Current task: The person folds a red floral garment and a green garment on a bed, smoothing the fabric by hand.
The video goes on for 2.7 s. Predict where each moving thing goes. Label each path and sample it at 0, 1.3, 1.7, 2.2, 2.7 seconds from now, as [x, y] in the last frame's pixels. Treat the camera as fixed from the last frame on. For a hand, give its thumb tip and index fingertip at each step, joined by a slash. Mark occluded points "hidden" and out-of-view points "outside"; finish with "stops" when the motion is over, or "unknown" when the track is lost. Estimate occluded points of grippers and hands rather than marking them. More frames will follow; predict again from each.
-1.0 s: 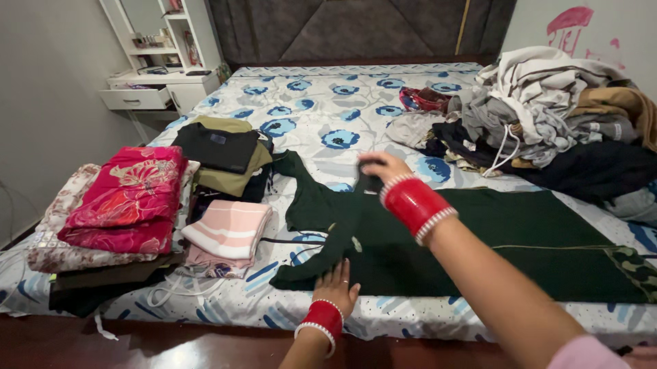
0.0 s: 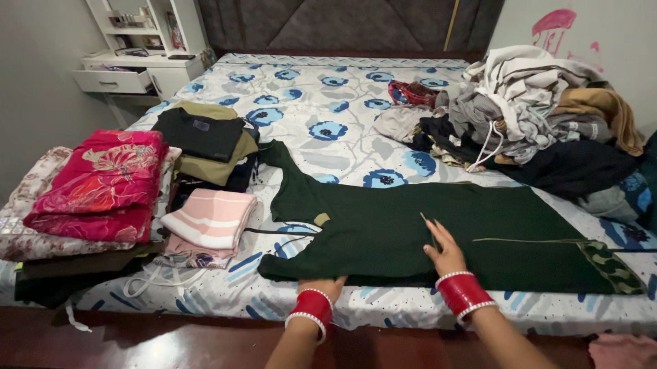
left hand: [347, 271]/[331, 260] [311, 250]/[305, 254] [335, 248]/[323, 228] [341, 254]/[322, 228] [309, 256]/[299, 237]
right hand: [426, 250]/[429, 224] [319, 270]/[321, 239] [331, 260]/[326, 240] [408, 248]/[425, 227] [336, 254]/[344, 231]

